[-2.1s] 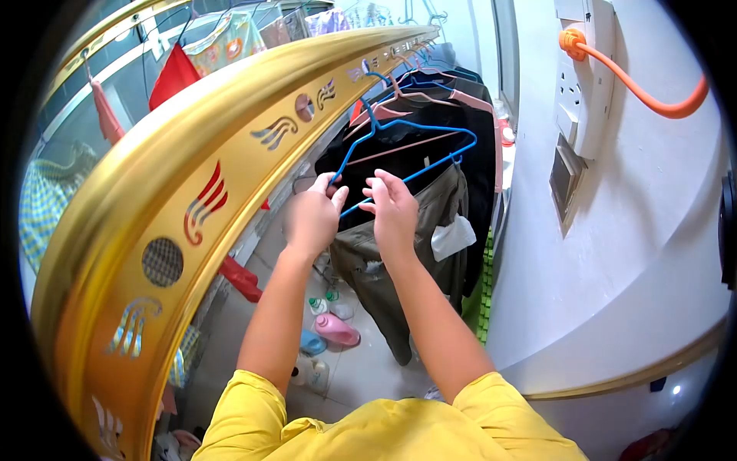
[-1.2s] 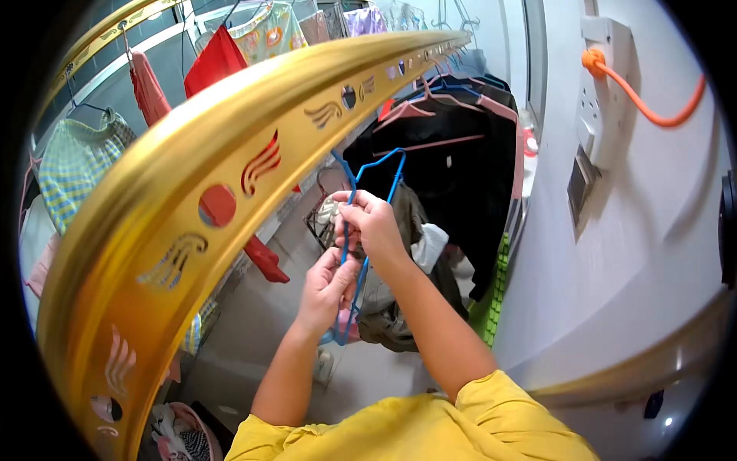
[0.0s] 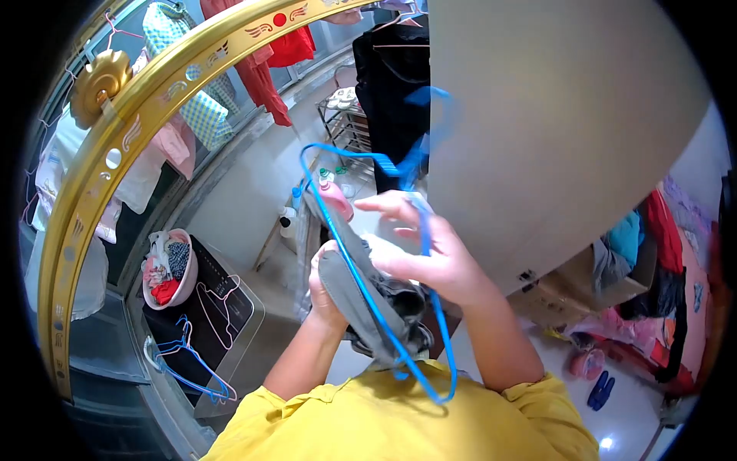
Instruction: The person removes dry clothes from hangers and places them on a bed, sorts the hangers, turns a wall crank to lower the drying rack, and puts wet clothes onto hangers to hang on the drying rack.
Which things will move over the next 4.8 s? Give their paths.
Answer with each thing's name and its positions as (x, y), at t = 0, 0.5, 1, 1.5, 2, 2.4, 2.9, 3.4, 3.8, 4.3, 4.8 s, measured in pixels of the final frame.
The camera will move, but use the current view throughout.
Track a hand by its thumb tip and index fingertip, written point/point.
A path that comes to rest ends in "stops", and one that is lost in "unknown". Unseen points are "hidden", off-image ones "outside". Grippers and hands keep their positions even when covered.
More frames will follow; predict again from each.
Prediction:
blue plastic hanger: (389, 225) (566, 384) hidden hidden hidden hidden hidden hidden hidden hidden hidden
olive green trousers: (368, 294) (475, 381) (654, 421) hidden hidden hidden hidden hidden hidden hidden hidden
left hand: (333, 244)/(355, 242) (469, 350)/(441, 287) (660, 393)/(656, 393) unknown
right hand: (383, 246)/(371, 206) (547, 420)/(504, 417) unknown

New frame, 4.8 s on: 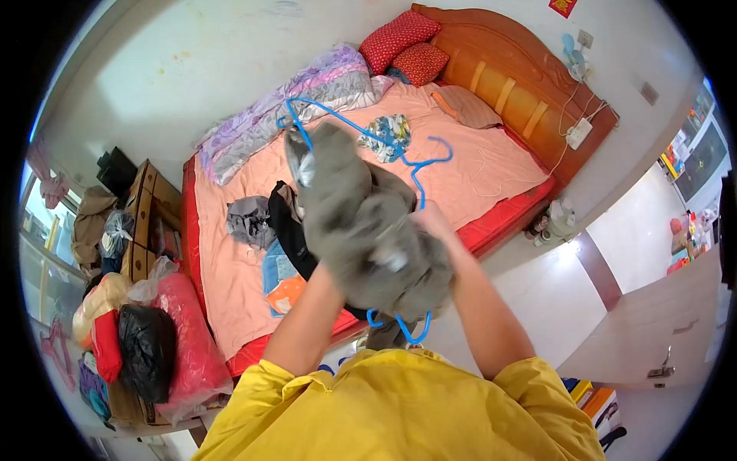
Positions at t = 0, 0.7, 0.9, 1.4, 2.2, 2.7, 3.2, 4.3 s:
blue plastic hanger: (386, 173) (472, 176) (465, 188) (427, 261) hidden hidden hidden hidden
olive green trousers: (374, 236) (434, 247) (433, 270) (437, 324) outside hidden hidden hidden
left hand: (335, 212)/(373, 196) (380, 243)/(389, 233) (368, 206)/(385, 203) (381, 259)/(381, 246) outside outside unknown
right hand: (400, 217)/(394, 212) (472, 217)/(469, 210) (492, 251)/(493, 238) (462, 304)/(463, 293) unknown

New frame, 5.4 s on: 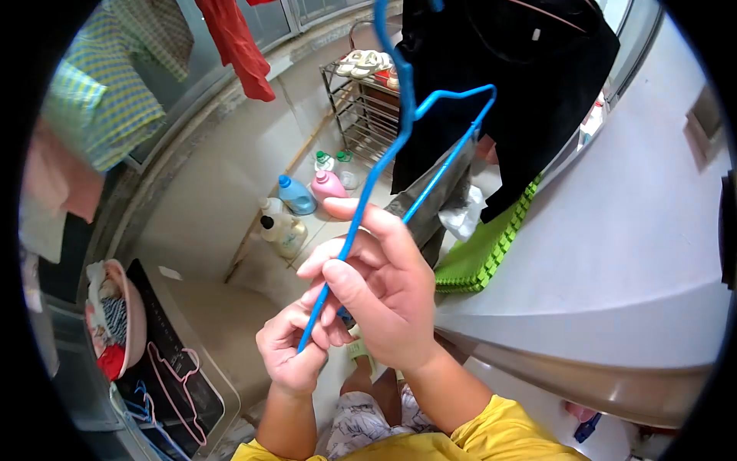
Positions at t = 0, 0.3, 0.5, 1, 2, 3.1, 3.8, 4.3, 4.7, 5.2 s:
blue plastic hanger: (409, 161) (327, 133) (304, 111) outside hidden outside outside stops
olive green trousers: (438, 202) (340, 158) (292, 134) (336, 14) outside outside stops
black shorts: (512, 86) (512, 86) (512, 86) (512, 86) (512, 86) (512, 86) (520, 96) (524, 131) (519, 123) (512, 116)
left hand: (326, 331)/(321, 340) (304, 256)/(299, 250) (287, 222)/(281, 216) (288, 108)/(302, 97) outside outside (461, 41)/(472, 20) (453, 75)/(468, 58) (446, 59)/(456, 51) (429, 59)/(448, 57)
right hand: (331, 267)/(334, 205) (298, 189)/(320, 154) (290, 161)/(310, 134) (335, 27)/(353, 14) outside outside outside (506, 14)/(495, 4) (385, 94)/(399, 100) (474, 21)/(486, 13)

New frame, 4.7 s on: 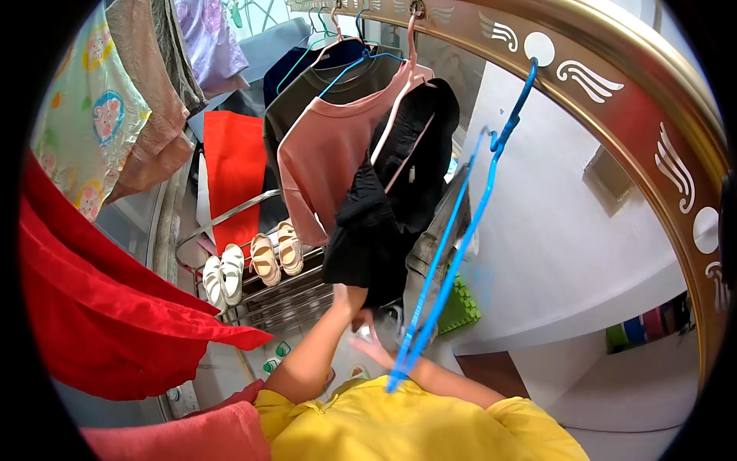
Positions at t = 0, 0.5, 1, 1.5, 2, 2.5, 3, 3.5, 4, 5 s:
pink plastic hanger: (403, 115) (403, 115) (403, 115) (403, 115) (403, 115) (403, 115) (403, 115) (403, 115) (416, 119) (321, 205)
black shorts: (386, 207) (383, 215) (391, 236) (370, 241) (384, 226) (391, 238) (382, 248) (381, 262) (402, 216) (353, 210)
left hand: (360, 269)/(360, 253) (385, 306)/(392, 287) (401, 196)/(388, 162) (357, 250)/(347, 222) (364, 251)/(361, 230) (370, 299)/(381, 294) (392, 274)/(391, 250) (310, 260)/(312, 241) (358, 227)/(370, 212) (328, 281)/(322, 268)
right hand: (363, 347)/(359, 331) (375, 228)/(374, 205) (375, 239)/(377, 228) (383, 239)/(375, 220) (367, 314)/(385, 253) (381, 273)/(390, 245) (377, 277)/(375, 268) (397, 295)/(394, 270) (389, 194)/(390, 159) (315, 363)/(312, 302)

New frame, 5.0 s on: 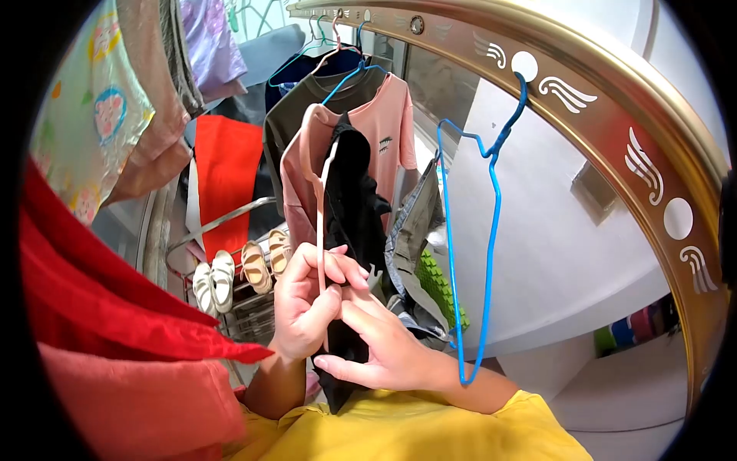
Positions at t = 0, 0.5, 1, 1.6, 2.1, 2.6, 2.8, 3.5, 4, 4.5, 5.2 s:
pink plastic hanger: (322, 213) (313, 305) (325, 406) outside outside (576, 427) (604, 393) (660, 240) (661, 194) (674, 181) (650, 141)
black shorts: (351, 219) (365, 338) (347, 373) (375, 408) (430, 429) (469, 410) (480, 384) (553, 310) (590, 241) (628, 206) (617, 167)
left hand: (337, 286)/(332, 274) (339, 354)/(339, 346) (321, 421)/(297, 402) (410, 457)/(396, 455) (486, 457)/(477, 448) (578, 407)/(569, 410) (604, 380)/(596, 381) (651, 252)/(648, 248) (658, 215)/(653, 212) (669, 188)/(668, 184) (648, 143)/(647, 143)
right hand: (324, 366)/(321, 307) (365, 400)/(351, 379) (392, 444)/(389, 440) outside outside/(535, 459) (611, 404)/(613, 401) (633, 380)/(635, 378) (670, 250)/(670, 246) (673, 209)/(672, 208) (678, 191)/(678, 190) (656, 146)/(654, 145)

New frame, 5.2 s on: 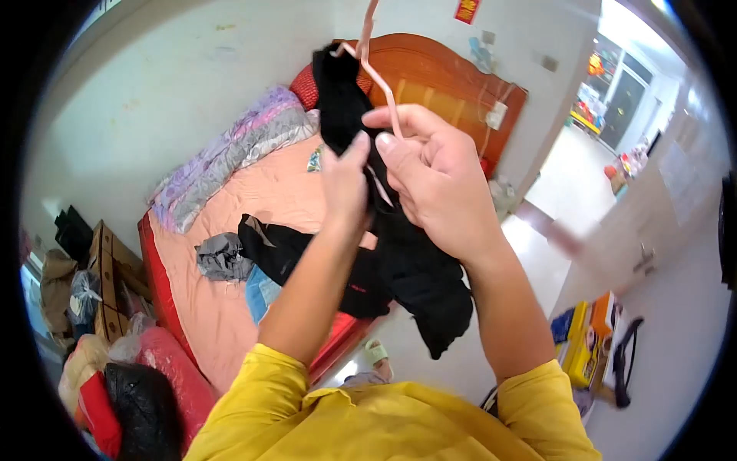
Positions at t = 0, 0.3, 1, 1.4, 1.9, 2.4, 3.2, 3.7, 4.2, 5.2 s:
pink plastic hanger: (380, 98) (323, 54) (311, 141) (293, 144) (250, 209) (266, 447) hidden hidden hidden hidden
black shorts: (391, 219) (317, 170) (304, 222) (318, 223) (318, 223) (318, 223) hidden hidden hidden hidden
left hand: (364, 131)/(369, 131) (299, 70)/(278, 67) (311, 167)/(308, 161) (298, 129)/(296, 145) (307, 215)/(291, 215) (338, 416)/(325, 419) unknown
right hand: (390, 138)/(379, 134) (320, 63)/(318, 64) (294, 122)/(293, 124) (275, 141)/(270, 146) (267, 215)/(258, 211) (320, 442)/(315, 442) unknown

